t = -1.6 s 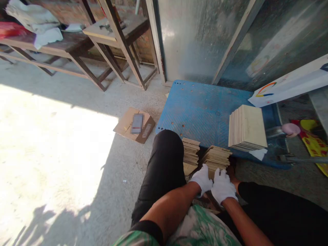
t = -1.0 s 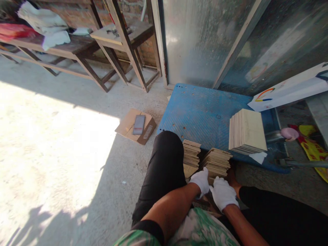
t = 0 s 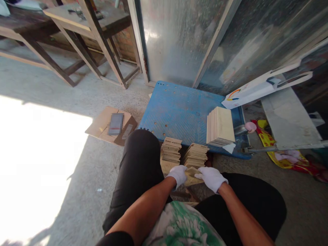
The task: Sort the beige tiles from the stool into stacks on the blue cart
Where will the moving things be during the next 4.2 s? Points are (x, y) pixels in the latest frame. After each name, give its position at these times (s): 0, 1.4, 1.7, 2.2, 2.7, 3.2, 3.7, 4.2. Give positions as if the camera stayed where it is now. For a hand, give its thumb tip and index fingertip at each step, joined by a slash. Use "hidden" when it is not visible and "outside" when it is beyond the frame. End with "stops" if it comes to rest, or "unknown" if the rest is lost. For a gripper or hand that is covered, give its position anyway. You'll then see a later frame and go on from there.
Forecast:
beige rectangular tile: (193, 176) (209, 112) (206, 115) (203, 122) (203, 122) (207, 121) stops
right hand: (197, 175)/(199, 176) (229, 108)/(223, 113) (231, 109)/(225, 114) (227, 110)/(221, 115) (226, 109)/(221, 114) (230, 108)/(224, 113) (228, 108)/(222, 114) (225, 108)/(218, 116)

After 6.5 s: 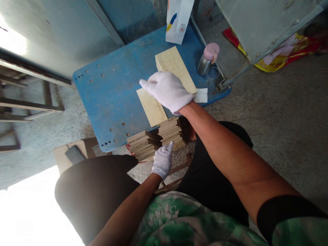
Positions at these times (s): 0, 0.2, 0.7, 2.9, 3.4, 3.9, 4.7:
beige rectangular tile: hidden hidden (175, 147) hidden (140, 103) (147, 98) (150, 105)
left hand: (170, 154)/(171, 142) (171, 152)/(171, 143) (173, 152)/(172, 146) (85, 95)/(112, 100) (133, 103)/(137, 102) (141, 103)/(145, 103) (145, 108)/(147, 110)

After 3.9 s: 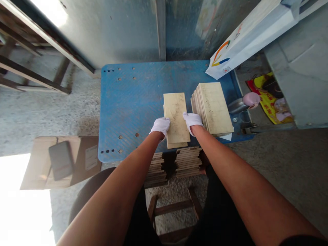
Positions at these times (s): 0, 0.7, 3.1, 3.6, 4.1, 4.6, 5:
beige rectangular tile: (176, 118) (175, 125) stops
left hand: (169, 120)/(171, 122) (169, 125)/(168, 128) (191, 122)/(198, 129) (179, 165)/(181, 164) (180, 185)/(180, 180) (182, 192)/(181, 181) (184, 193)/(185, 185)
right hand: (184, 113)/(184, 118) (182, 120)/(184, 122) (167, 150)/(170, 148) (204, 181)/(208, 176) (198, 177)/(203, 173) unknown

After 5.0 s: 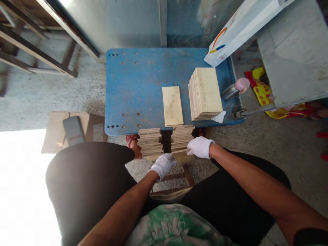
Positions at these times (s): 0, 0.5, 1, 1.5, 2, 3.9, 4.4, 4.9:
beige rectangular tile: (182, 155) (179, 142) (164, 99) (170, 101) (170, 105) stops
left hand: (176, 162)/(178, 156) (171, 138)/(171, 138) (154, 89)/(154, 93) (165, 90)/(165, 93) (165, 93)/(165, 97) unknown
right hand: (187, 155)/(191, 152) (182, 122)/(187, 127) (182, 110)/(185, 117) (168, 129)/(174, 133) (167, 131)/(173, 134) unknown

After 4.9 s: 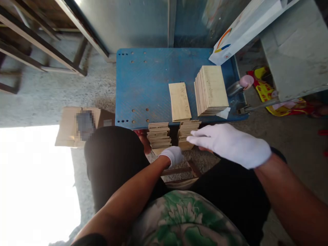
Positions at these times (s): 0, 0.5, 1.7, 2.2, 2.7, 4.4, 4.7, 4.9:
beige rectangular tile: hidden (189, 145) (188, 149) (191, 148) (187, 133) (173, 117) (182, 96) (181, 96)
left hand: (186, 155)/(184, 153) (183, 149)/(181, 146) (181, 154)/(183, 152) (191, 141)/(188, 141) (187, 128)/(189, 130) (159, 111)/(168, 114) (169, 118)/(174, 122) (172, 121)/(177, 125)
right hand: (193, 144)/(194, 142) (198, 145)/(205, 146) (191, 151)/(195, 150) (195, 138)/(199, 139) unknown

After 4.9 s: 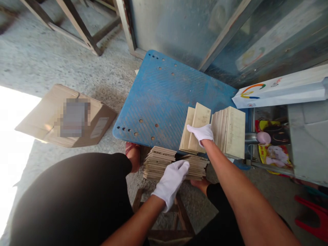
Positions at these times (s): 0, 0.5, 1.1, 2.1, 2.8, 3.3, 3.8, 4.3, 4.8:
beige rectangular tile: hidden hidden hidden hidden (193, 181) (192, 182) (192, 190) (197, 194) (204, 198)
left hand: (192, 163)/(193, 167) (192, 168)/(193, 173) (193, 170)/(194, 175) (193, 171)/(194, 172) (185, 172)/(184, 166) (183, 176)/(180, 174) (184, 195)/(184, 190) (191, 193)/(188, 191) (201, 183)/(193, 190)
right hand: (188, 127)/(212, 125) (183, 126)/(206, 125) (184, 127)/(206, 126) (205, 144)/(213, 141) unknown

